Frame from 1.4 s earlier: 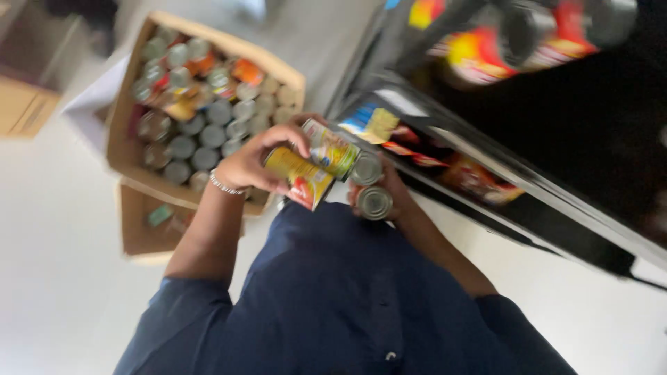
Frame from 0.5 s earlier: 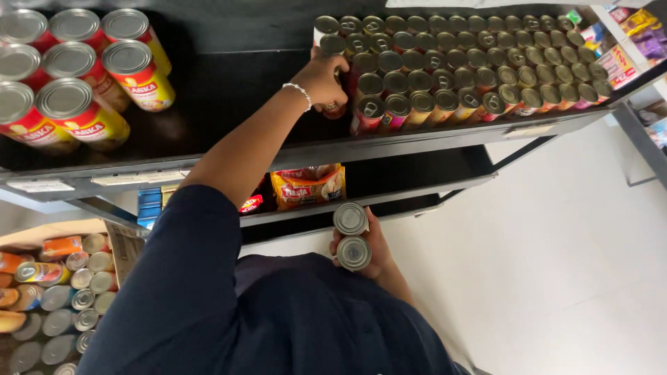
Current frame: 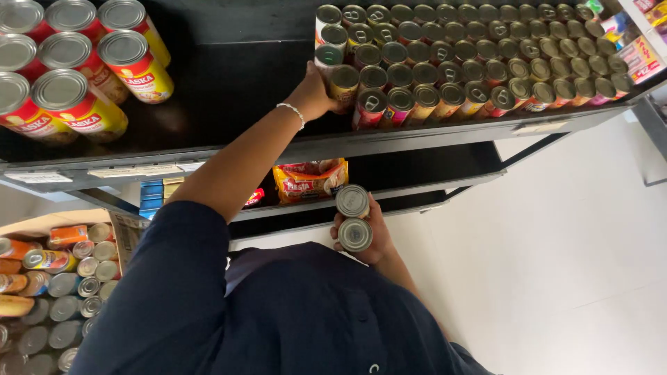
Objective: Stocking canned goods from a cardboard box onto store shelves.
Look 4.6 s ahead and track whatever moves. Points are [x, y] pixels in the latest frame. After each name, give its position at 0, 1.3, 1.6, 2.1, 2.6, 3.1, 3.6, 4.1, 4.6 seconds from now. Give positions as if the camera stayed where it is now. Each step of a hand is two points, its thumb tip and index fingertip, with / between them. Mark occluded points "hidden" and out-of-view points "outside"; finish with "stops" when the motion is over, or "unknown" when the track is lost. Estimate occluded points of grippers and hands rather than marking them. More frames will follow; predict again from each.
small green-label can: [329, 58] [348, 67] stops
small orange and cream can: [352, 201] [355, 172] [350, 170] [360, 135] [353, 113] [352, 123] stops
small yellow and orange can: [354, 235] [355, 215] [356, 210] [386, 223] [376, 208] [325, 139] [308, 66] [301, 53] [301, 53]
left hand: [344, 111]/[317, 65] [347, 168]/[364, 139] [344, 189]/[372, 160] [357, 162]/[374, 114] [360, 129]/[353, 83] [328, 164]/[325, 115] [312, 82]/[293, 44] [317, 108]/[317, 91] [152, 307]/[154, 294]
right hand: [370, 193]/[341, 207] [373, 172]/[339, 187] [379, 172]/[342, 182] [396, 178]/[357, 186] [383, 192]/[366, 192] [366, 146]/[335, 136] [300, 175]/[306, 143] [299, 191]/[301, 153] [228, 270]/[222, 272]

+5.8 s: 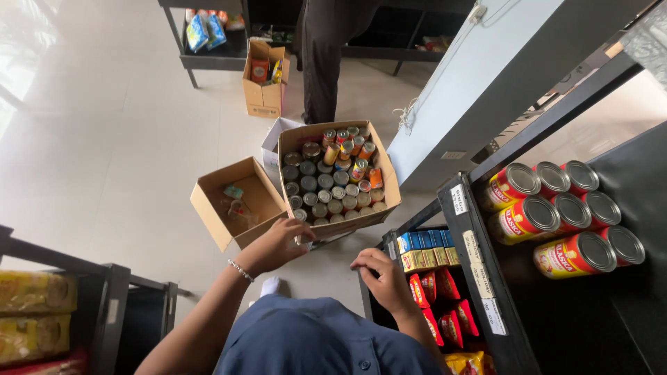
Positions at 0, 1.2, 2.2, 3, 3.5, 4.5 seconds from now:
small pale yellow can: [331, 153] [305, 155] [330, 156] [344, 200] [356, 221] [355, 228]
small bright yellow can: [346, 149] [346, 149] [346, 149] [332, 122] [353, 170] [344, 194]
small bright orange can: hidden [334, 135] [334, 135] [334, 135] [334, 135] [307, 140]
small orange patterned can: [366, 151] [366, 151] [366, 151] [366, 151] [366, 151] [319, 149]
left hand: [306, 254]/[312, 242] [306, 187]/[304, 173] [318, 175]/[325, 160] [333, 155]/[328, 138] [340, 186]/[357, 180] [324, 157]/[321, 136]
right hand: [360, 270]/[356, 266] [337, 195]/[342, 196] [350, 160]/[330, 165] [354, 191]/[344, 187] [358, 205]/[340, 205] [353, 217]/[339, 205]

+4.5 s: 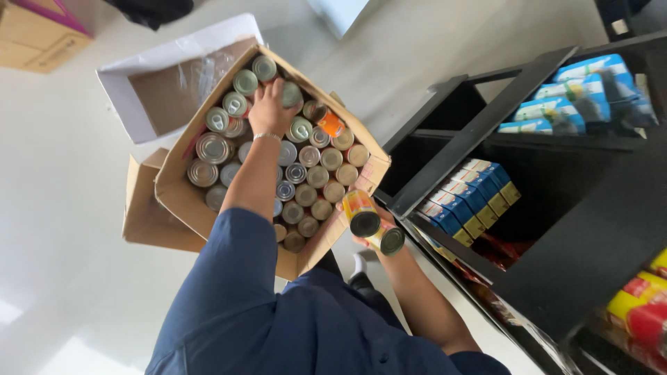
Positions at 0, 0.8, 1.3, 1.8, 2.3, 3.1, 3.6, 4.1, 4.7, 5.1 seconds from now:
small pale yellow can: [387, 239] [421, 273] outside outside outside [534, 361] [558, 370] [654, 346] [642, 360] [642, 360]
small bright yellow can: [361, 214] [405, 236] outside [549, 373] [544, 367] [663, 323] outside stops
small bright orange can: [269, 96] [392, 236] outside outside outside outside stops
small orange patterned can: [289, 96] [374, 263] outside [633, 282] [653, 297] outside stops
left hand: [300, 108]/[284, 78] [376, 242]/[384, 200] outside outside outside [645, 329]/outside outside [634, 361]/outside [564, 370]/outside [370, 273]/[387, 264]
right hand: [372, 199]/[350, 188] [427, 252]/[424, 269] outside outside/[541, 366] outside/[543, 363] [547, 365]/[550, 358] outside outside [534, 364]/[525, 358] [439, 294]/[426, 294]

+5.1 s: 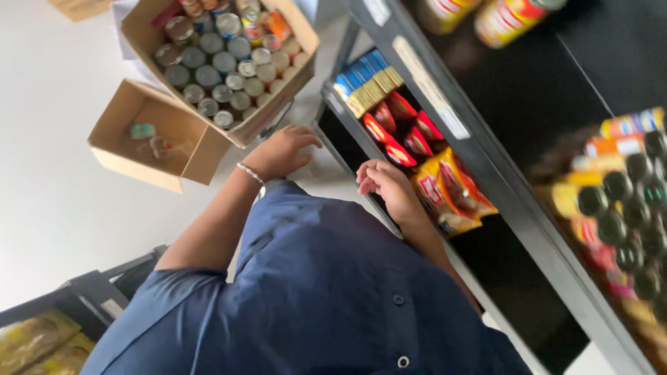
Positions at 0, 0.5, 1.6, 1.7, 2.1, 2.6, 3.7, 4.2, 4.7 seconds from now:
yellow pull-tab can with blue lettering: [251, 25] [251, 25] [295, 79] [294, 73] [285, 68] [307, 52] [663, 176] outside [615, 68]
small orange can with white barcode: [275, 24] [275, 24] [277, 46] [279, 56] [251, 55] [277, 52] [634, 62] outside outside
left hand: [307, 160]/[320, 148] [268, 95]/[262, 68] [287, 66]/[270, 35] [290, 71]/[272, 44] [244, 55]/[246, 55] [276, 89]/[295, 74] [623, 64]/[641, 41] [605, 135]/[641, 125] [590, 86]/[601, 58]
right hand: [372, 170]/[362, 176] [284, 107]/[285, 111] [303, 92]/[296, 97] [302, 89]/[295, 93] [296, 85]/[288, 90] [345, 77]/[304, 80] [571, 170]/[602, 174] [585, 128]/[631, 131] [543, 117]/[572, 102]

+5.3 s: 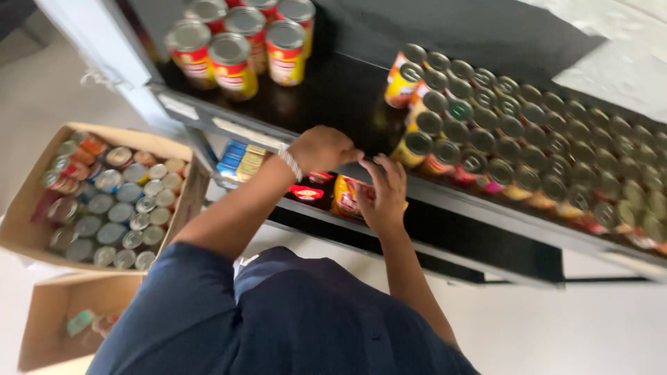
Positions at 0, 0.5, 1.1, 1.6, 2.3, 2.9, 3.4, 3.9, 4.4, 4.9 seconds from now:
small red pull-tab can: [35, 238] [35, 238] [35, 238] [63, 262] [47, 277] [66, 290] [142, 215] [396, 74] [420, 71] [430, 80]
small dark-label pull-tab can: [33, 259] [33, 259] [33, 259] [56, 278] [38, 291] [76, 309] [126, 242] [371, 107] [410, 101] [428, 100]
small cream and red can: [31, 219] [31, 219] [31, 219] [58, 242] [70, 246] [100, 239] [200, 201] [378, 215] [403, 218] [413, 164]
small orange pull-tab can: [33, 201] [33, 201] [33, 201] [52, 227] [59, 230] [84, 250] [182, 219] [375, 240] [406, 242] [400, 201]
left hand: [358, 158]/[351, 154] [222, 252]/[227, 242] [142, 268]/[114, 258] [105, 256]/[67, 256] [94, 271]/[66, 268] [86, 303]/[92, 290] [145, 232]/[163, 195] [397, 80]/[390, 50] [435, 79]/[422, 63] [392, 190]/[425, 162]
right hand: [356, 182]/[364, 162] [261, 242]/[257, 238] [184, 282]/[182, 268] [112, 243]/[86, 223] [103, 252]/[87, 230] [130, 243]/[135, 222] [214, 217]/[230, 182] [380, 227]/[409, 208] [400, 229]/[429, 212] [399, 174]/[434, 151]

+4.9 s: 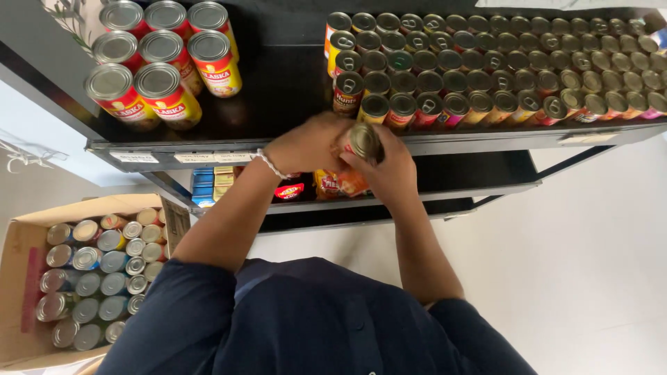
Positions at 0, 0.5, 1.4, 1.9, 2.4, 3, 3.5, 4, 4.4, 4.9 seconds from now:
small cream and red can: [356, 143] [346, 106] [349, 120] [349, 120] [349, 120] [349, 120] hidden hidden hidden hidden
small orange pull-tab can: [353, 181] [372, 161] [302, 58] [318, 35] [289, 56] hidden hidden hidden hidden hidden
small orange and pink can: hidden hidden hidden hidden hidden [140, 288] [140, 288] [140, 288] [141, 272] [133, 253]
left hand: [346, 172]/[367, 137] [352, 124]/[342, 98] [311, 80]/[301, 61] [317, 54]/[305, 47] [233, 244]/[226, 222] [203, 359]/[193, 353] [148, 326]/[141, 323] [148, 306]/[141, 302] [172, 273]/[163, 259] [151, 267]/[139, 252]
right hand: [348, 155]/[373, 124] [373, 141]/[386, 128] [326, 108]/[332, 93] [338, 124]/[332, 107] [314, 172]/[314, 161] [208, 306]/[203, 307] [173, 276]/[168, 269] [183, 263]/[175, 260] [177, 257]/[171, 255] [179, 256]/[173, 253]

